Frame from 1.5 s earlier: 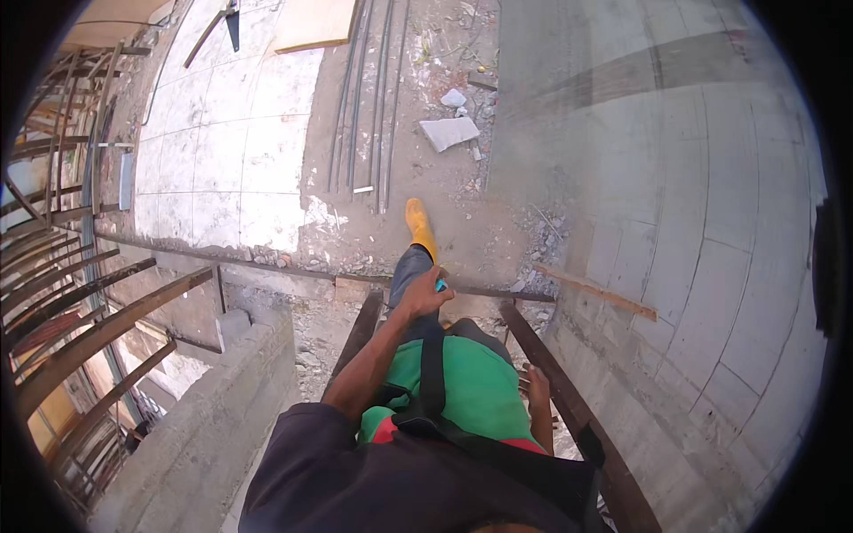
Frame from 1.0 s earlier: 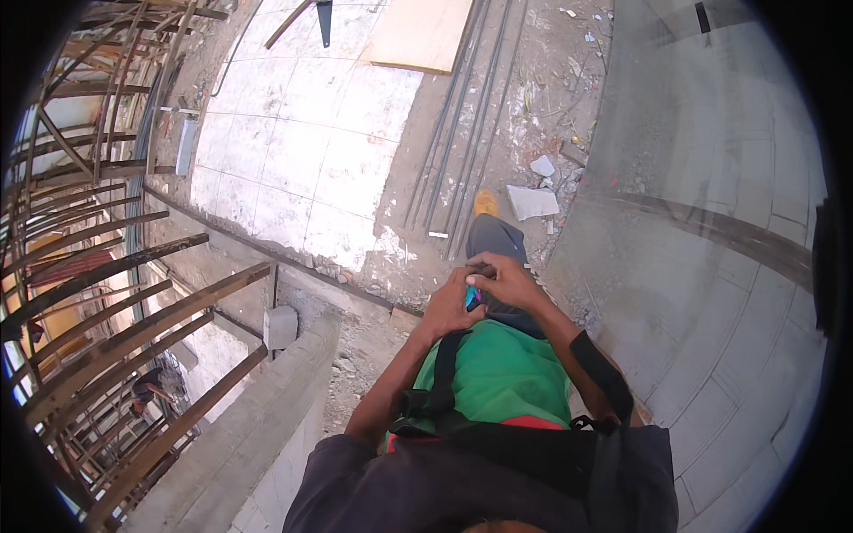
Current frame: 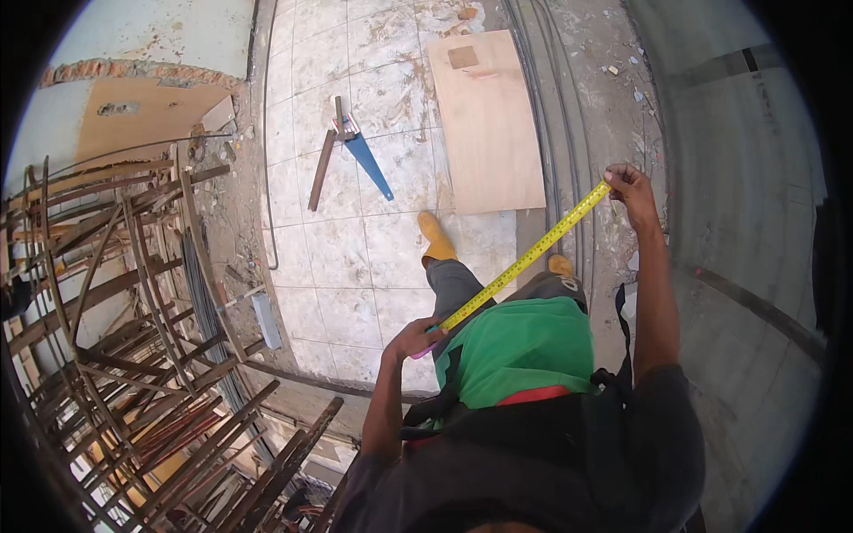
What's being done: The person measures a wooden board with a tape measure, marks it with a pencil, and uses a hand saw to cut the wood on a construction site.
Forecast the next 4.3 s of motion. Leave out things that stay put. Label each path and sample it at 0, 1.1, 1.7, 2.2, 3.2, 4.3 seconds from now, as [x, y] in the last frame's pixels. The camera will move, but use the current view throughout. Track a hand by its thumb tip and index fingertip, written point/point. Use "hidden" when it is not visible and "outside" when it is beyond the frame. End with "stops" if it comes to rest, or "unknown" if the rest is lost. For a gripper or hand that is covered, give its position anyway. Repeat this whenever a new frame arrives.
pink and blue tape measure with yellow blade: [426, 342] [402, 36] [468, 71] [460, 85] [427, 38] [435, 34]
left hand: [445, 332]/[442, 335] [405, 39]/[402, 42] [467, 78]/[471, 80] [456, 76]/[466, 80] [423, 37]/[433, 44] [430, 31]/[441, 39]
right hand: [607, 175]/[608, 174] [479, 210]/[478, 220] [492, 212]/[492, 218] [489, 243]/[488, 245] [486, 253]/[488, 257] [486, 246]/[494, 254]

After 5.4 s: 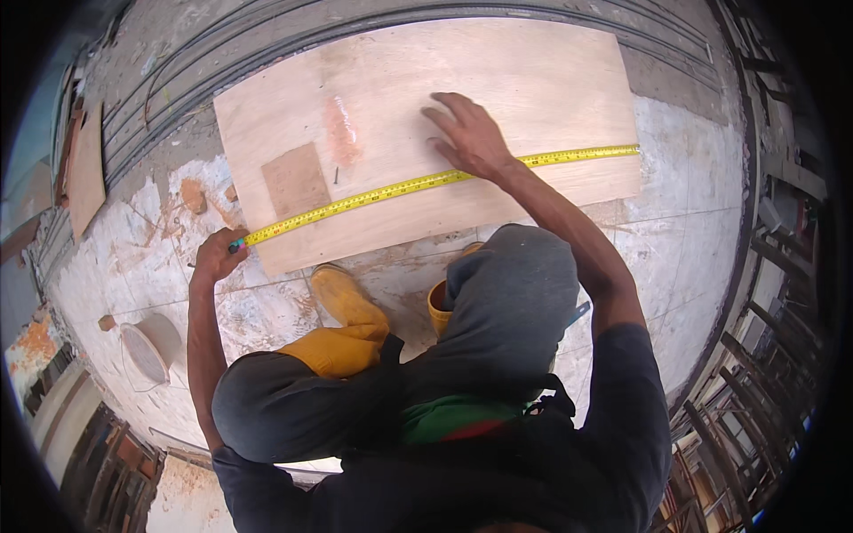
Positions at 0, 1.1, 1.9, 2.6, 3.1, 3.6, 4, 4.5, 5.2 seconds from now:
pink and blue tape measure with yellow blade: [236, 245] [264, 221] [250, 126] [275, 425] [279, 400] [284, 371] [290, 346] [267, 335] [275, 335]
large plywood board with timber frame: [433, 136] [433, 136] [433, 136] [410, 132] [410, 131] [394, 119] [356, 177] [381, 335] [359, 195]
small square plywood offcut: [296, 181] [296, 181] [296, 181] [296, 181] [296, 181] [314, 210] [306, 265] hidden hidden
left hand: [245, 252]/[246, 237] [269, 226]/[272, 210] [254, 135]/[256, 126] [280, 415]/[284, 412] [305, 412]/[309, 409] [304, 396]/[307, 392] [278, 337]/[284, 330] [269, 340]/[275, 334] [255, 329]/[262, 320]
right hand: [437, 141]/[432, 113] [629, 151]/[634, 147] [616, 47]/[626, 45] [268, 96]/[286, 73] [261, 102]/[284, 83] [244, 98]/[265, 61] [248, 199]/[217, 137] [292, 403]/[247, 323] [305, 179]/[279, 99]

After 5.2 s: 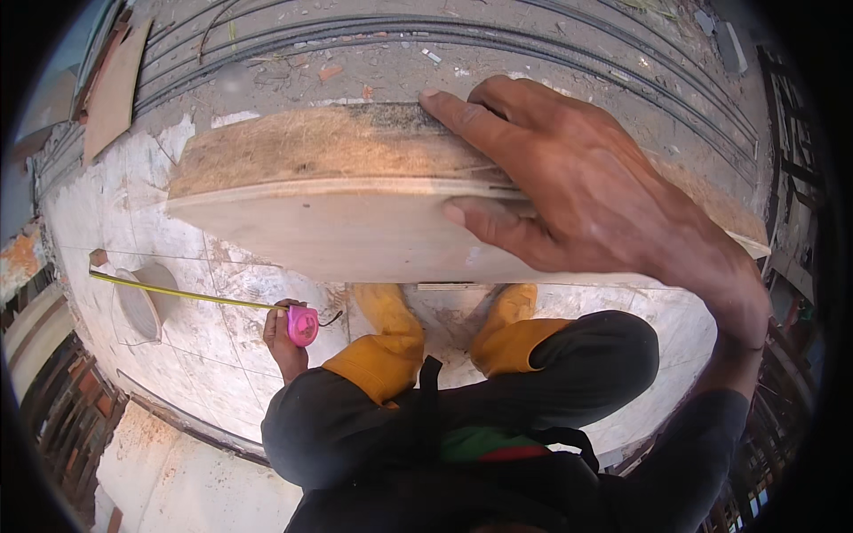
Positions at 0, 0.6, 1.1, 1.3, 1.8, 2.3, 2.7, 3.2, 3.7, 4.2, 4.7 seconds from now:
pink and blue tape measure with yellow blade: [301, 324] [280, 361] [433, 93] [534, 107] [562, 128] [529, 102] [321, 87] [324, 85] [342, 89] [362, 78] [351, 82]
large plywood board with timber frame: [446, 213] [498, 168] [509, 158] stops
left hand: [281, 313]/[290, 306] [273, 347]/[278, 342] [441, 100]/[437, 98] [549, 108]/[542, 103] [602, 137]/[590, 129] [567, 113]/[555, 109] [336, 83]/[332, 77] [357, 77]/[354, 73] [372, 76]/[368, 69] [383, 75]/[375, 65] [377, 71]/[372, 62]
right hand: [476, 218]/[458, 109] [420, 60]/[439, 63] [648, 136]/[640, 135] [680, 152]/[678, 155] [679, 141]/[680, 142] [684, 140]/[689, 145] [637, 140]/[637, 132] [473, 205]/[479, 197] [333, 244]/[321, 218] [324, 245]/[310, 216] [308, 228]/[288, 197]

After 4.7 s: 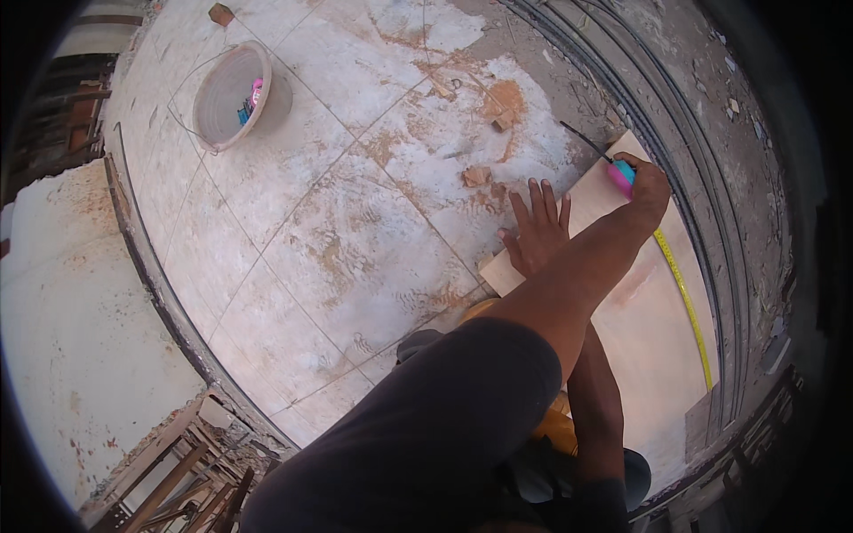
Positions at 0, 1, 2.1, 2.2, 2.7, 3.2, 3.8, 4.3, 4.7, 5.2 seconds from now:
pink and blue tape measure with yellow blade: [622, 176] [612, 140] [620, 166] [622, 172] [624, 158] [610, 141] [603, 133] [590, 131] [585, 132] [593, 132]
thin pencil-like marking tool: hidden hidden hidden hidden [680, 360] [645, 277] [618, 221] [616, 177] [616, 175] [669, 219]
left hand: [648, 197]/[646, 183] [618, 148]/[619, 141] [615, 177]/[625, 168] [620, 186]/[626, 176] [629, 174]/[640, 180] [612, 158]/[617, 149] [602, 144]/[607, 128] [592, 142]/[598, 131] [588, 143]/[595, 135] [589, 134]/[597, 130]
right hand: [506, 233]/[518, 195] [520, 488]/[520, 485] [447, 467]/[445, 469] [490, 481]/[489, 478] [683, 370]/[684, 371] [644, 291]/[648, 287] [614, 234]/[620, 232] [611, 186]/[617, 183] [614, 181]/[616, 179] [657, 224]/[668, 226]

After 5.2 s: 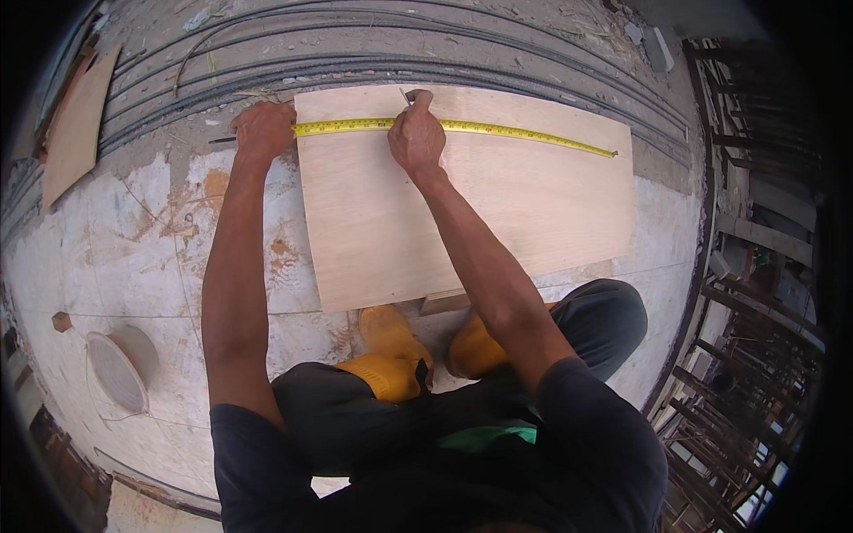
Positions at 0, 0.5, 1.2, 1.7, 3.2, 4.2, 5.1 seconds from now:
pink and blue tape measure with yellow blade: [280, 131] [307, 122] [348, 113] [346, 111] [275, 112] [263, 113] [259, 116]
thin pencil-like marking tool: [407, 97] [456, 99] [492, 98] [492, 102] [363, 112] [329, 91] [328, 90]
left hand: [284, 132]/[288, 120] [314, 125]/[313, 119] [358, 116]/[356, 113] [358, 115]/[357, 111] [286, 104]/[286, 101] [300, 108]/[290, 94] [298, 111]/[287, 99]
right hand: [402, 114]/[413, 102] [440, 107]/[456, 105] [475, 105]/[489, 106] [475, 107]/[489, 110] [373, 123]/[368, 112] [327, 96]/[329, 93] [323, 92]/[327, 87]

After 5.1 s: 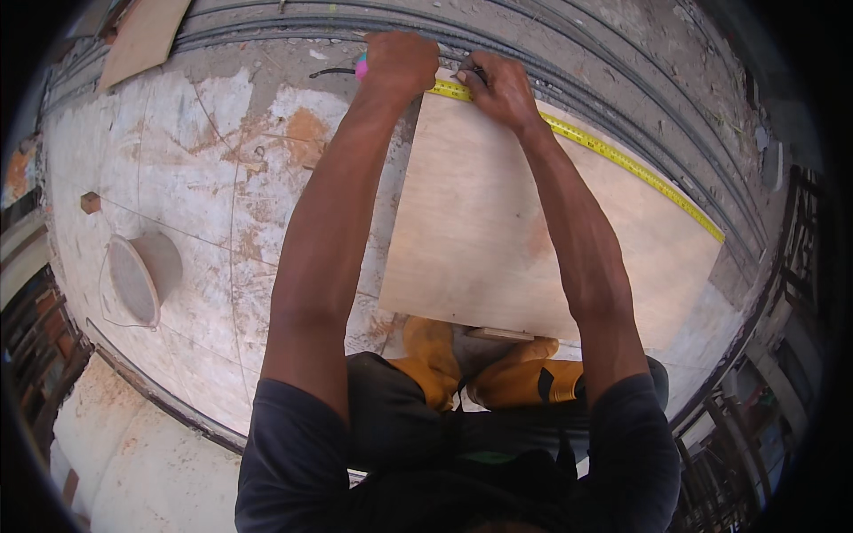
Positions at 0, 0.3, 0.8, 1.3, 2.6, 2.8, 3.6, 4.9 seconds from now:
pink and blue tape measure with yellow blade: [377, 69] [378, 68] [378, 68] [377, 67] [426, 229] [412, 289] [368, 292] [362, 269]
thin pencil-like marking tool: [469, 73] [470, 74] [471, 74] [470, 79] [627, 240] [593, 290] [568, 306] [439, 282]
left hand: [426, 81]/[417, 62] [424, 80]/[415, 60] [422, 79]/[415, 62] [421, 77]/[418, 63] [417, 217]/[408, 211] [396, 271]/[388, 266] [372, 286]/[366, 279] [369, 268]/[362, 260]
right hand: [463, 73]/[468, 69] [464, 78]/[469, 75] [465, 75]/[469, 73] [464, 78]/[468, 75] [625, 245]/[632, 251] [590, 294]/[597, 299] [572, 310]/[579, 312] [446, 286]/[446, 279]

